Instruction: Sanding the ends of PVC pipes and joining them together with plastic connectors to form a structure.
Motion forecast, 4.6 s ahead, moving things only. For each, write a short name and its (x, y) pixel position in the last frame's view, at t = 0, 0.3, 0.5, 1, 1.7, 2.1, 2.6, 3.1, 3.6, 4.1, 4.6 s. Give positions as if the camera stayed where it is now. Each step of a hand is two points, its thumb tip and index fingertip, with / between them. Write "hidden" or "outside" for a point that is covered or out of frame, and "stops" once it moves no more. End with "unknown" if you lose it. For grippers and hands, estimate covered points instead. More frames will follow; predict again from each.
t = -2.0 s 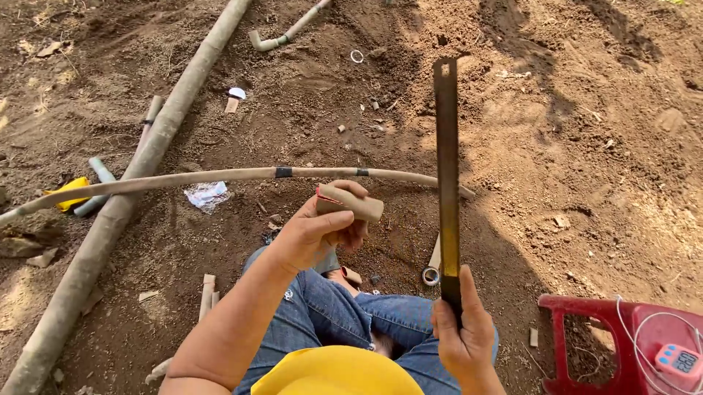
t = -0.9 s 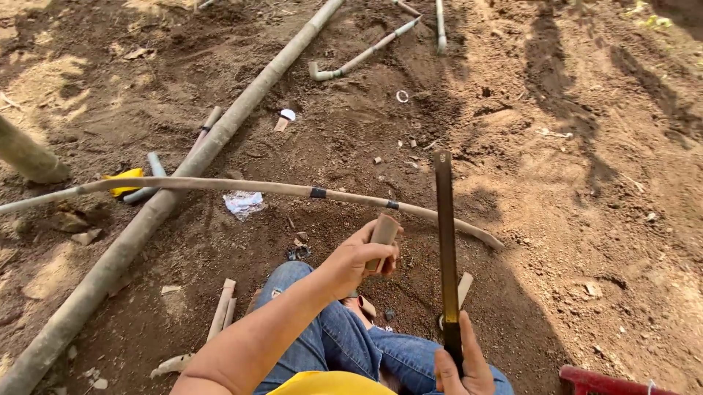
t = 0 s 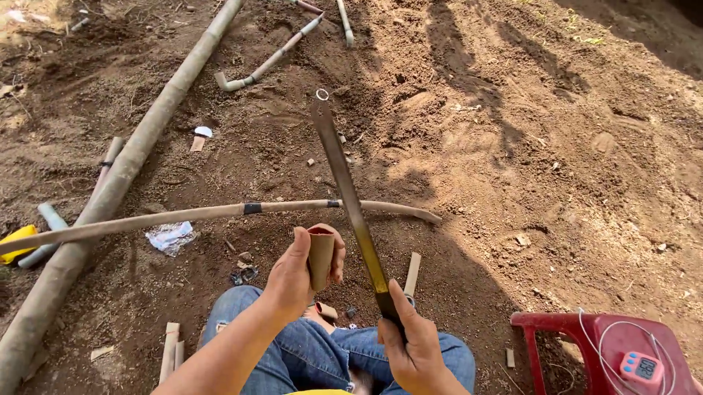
hacksaw blade with black taped handle: (358, 222) (348, 197) (335, 191) (337, 184) (350, 179) (337, 188) (335, 189) (345, 182) (335, 197) (383, 209) (411, 205)
short pipe piece with red inside: (320, 258) (342, 266) (342, 266) (342, 268) (335, 265) (331, 253) (337, 264) (347, 267) (320, 259) (363, 271) (382, 289)
left hand: (297, 229)/(339, 246) (320, 244)/(361, 240) (321, 243)/(359, 239) (325, 252)/(361, 257) (316, 240)/(354, 249) (307, 225)/(338, 219) (317, 239)/(348, 235) (341, 254)/(363, 255) (305, 243)/(336, 246) (359, 281)/(367, 254) (370, 288)/(373, 293)
right hand: (384, 328)/(391, 282) (374, 314)/(385, 271) (372, 313)/(379, 269) (372, 309)/(377, 266) (376, 312)/(387, 268) (369, 317)/(375, 274) (367, 312)/(375, 268) (371, 312)/(381, 268) (363, 328)/(375, 284) (370, 317)/(400, 268) (379, 309)/(414, 266)

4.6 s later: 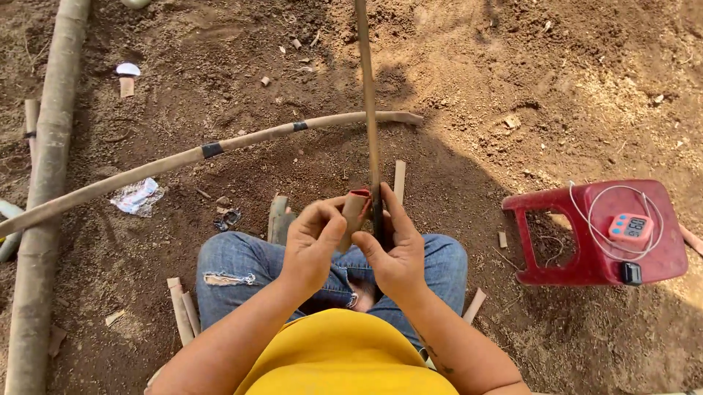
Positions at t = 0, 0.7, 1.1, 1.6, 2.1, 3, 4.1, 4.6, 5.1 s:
hacksaw blade with black taped handle: (370, 115) (352, 156) (315, 150) (282, 172) (285, 148) (280, 145) (290, 139) (267, 147) (268, 158)
short pipe piece with red inside: (353, 217) (286, 199) (274, 195) (263, 197) (283, 208) (279, 209) (286, 200) (278, 205) (285, 204)
left hand: (339, 220)/(343, 224) (285, 190)/(287, 174) (263, 180)/(262, 154) (228, 191)/(263, 165) (274, 199)/(279, 189) (266, 198)/(277, 192) (294, 200)/(288, 179) (267, 199)/(278, 189) (266, 194)/(294, 179)
right hand: (353, 238)/(385, 185) (372, 251)/(381, 202) (361, 265)/(361, 223) (336, 288)/(333, 249) (343, 272)/(338, 227) (336, 273)/(332, 226) (342, 266)/(341, 217) (335, 276)/(329, 228) (335, 276)/(330, 229)

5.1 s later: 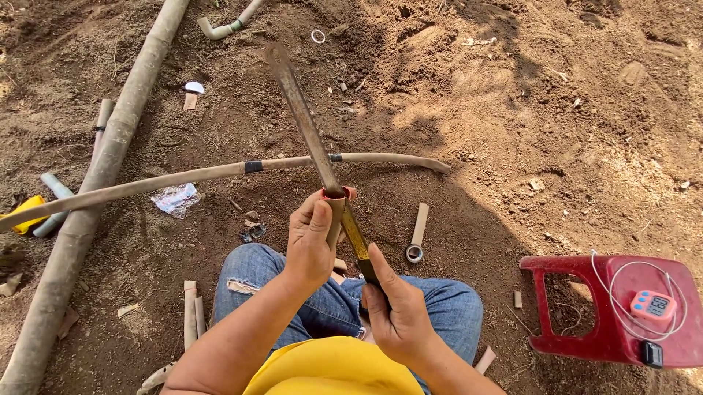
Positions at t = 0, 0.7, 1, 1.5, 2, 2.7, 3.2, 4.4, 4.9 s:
hacksaw blade with black taped handle: (326, 176) (315, 170) (315, 169) (320, 167) (313, 208) (334, 155) (340, 165) (335, 175) (321, 178)
short pipe piece with red inside: (335, 217) (314, 197) (317, 195) (317, 205) (290, 201) (339, 213) (343, 211) (346, 226) (319, 214)
left hand: (321, 206)/(345, 197) (299, 196)/(328, 185) (302, 189)/(323, 180) (308, 191)/(324, 179) (281, 192)/(303, 196) (337, 218)/(346, 197) (329, 209)/(356, 198) (335, 223)/(359, 216) (310, 215)/(330, 195)
right hand: (366, 293)/(371, 247) (363, 294)/(362, 250) (363, 292)/(362, 250) (369, 292)/(371, 251) (350, 295)/(353, 253) (369, 298)/(377, 242) (370, 306)/(376, 251) (364, 302)/(372, 250) (361, 315)/(365, 268)

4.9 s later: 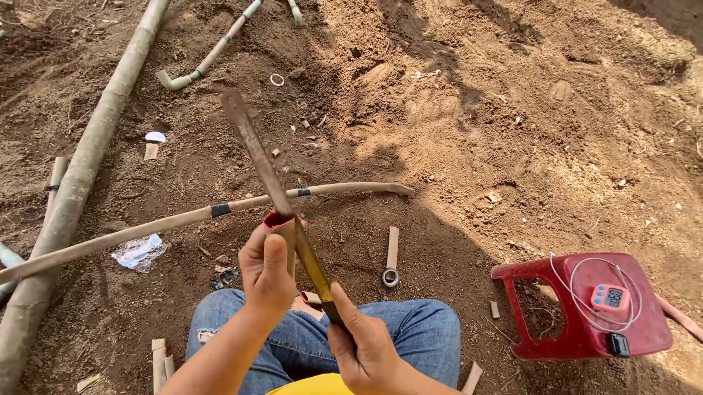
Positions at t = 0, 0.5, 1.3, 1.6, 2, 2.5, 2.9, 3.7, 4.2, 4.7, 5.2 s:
hacksaw blade with black taped handle: (283, 208) (295, 201) (301, 204) (314, 186) (357, 170) (290, 197) (262, 204) (269, 232) (275, 224) (290, 203) (274, 206)
short pipe piece with red inside: (283, 241) (311, 269) (314, 262) (309, 233) (357, 246) (287, 230) (257, 233) (259, 243) (266, 245) (311, 270) (284, 252)
left hand: (275, 243)/(293, 223) (308, 272)/(325, 268) (308, 263)/(329, 253) (314, 243)/(325, 241) (353, 254)/(367, 246) (269, 234)/(302, 218) (240, 235)/(268, 218) (239, 229)/(281, 218) (252, 240)/(278, 224) (309, 267)/(329, 255) (266, 249)/(302, 236)
right hand: (335, 335)/(332, 288) (337, 322)/(337, 269) (338, 319)/(338, 267) (353, 313)/(352, 262) (376, 289)/(377, 237) (341, 331)/(337, 281) (327, 341)/(320, 292) (333, 336)/(322, 290) (331, 336)/(325, 287) (336, 317)/(332, 263) (329, 331)/(327, 279)

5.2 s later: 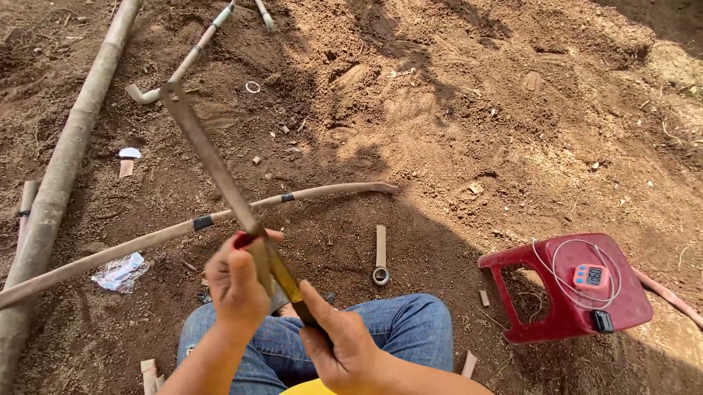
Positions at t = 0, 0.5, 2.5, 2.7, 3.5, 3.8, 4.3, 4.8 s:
hacksaw blade with black taped handle: (244, 216) (226, 233) (240, 239) (239, 238) (254, 250) (261, 228) (248, 253) (246, 236)
short pipe piece with red inside: (256, 261) (224, 262) (243, 271) (240, 267) (234, 253) (272, 265) (228, 250) (250, 263)
left hand: (236, 260)/(275, 244) (198, 266)/(229, 242) (214, 269)/(242, 251) (220, 256)/(248, 261) (205, 243)/(248, 229) (254, 254)/(287, 242) (199, 241)/(235, 233) (231, 258)/(255, 253)
right hand: (308, 337)/(302, 285) (301, 345)/(291, 301) (294, 319)/(278, 288) (302, 335)/(295, 292) (316, 360)/(305, 312) (320, 345)/(310, 295) (313, 362)/(301, 313) (313, 356)/(303, 307)

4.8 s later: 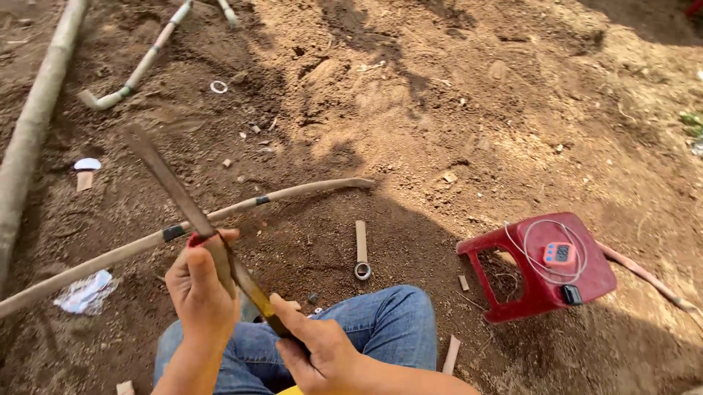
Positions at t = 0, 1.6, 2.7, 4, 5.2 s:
hacksaw blade with black taped handle: (211, 235) (215, 249) (248, 264) (324, 188) (309, 202)
short pipe piece with red inside: (216, 261) (233, 289) (212, 259) (311, 273) (321, 295)
left hand: (195, 257)/(221, 251) (215, 284)/(242, 267) (173, 249)/(201, 226) (307, 299)/(305, 264) (318, 315)/(318, 269)
right hand: (288, 348)/(274, 301) (278, 337)/(259, 296) (297, 369)/(295, 320) (314, 292)/(323, 246) (326, 311)/(322, 291)

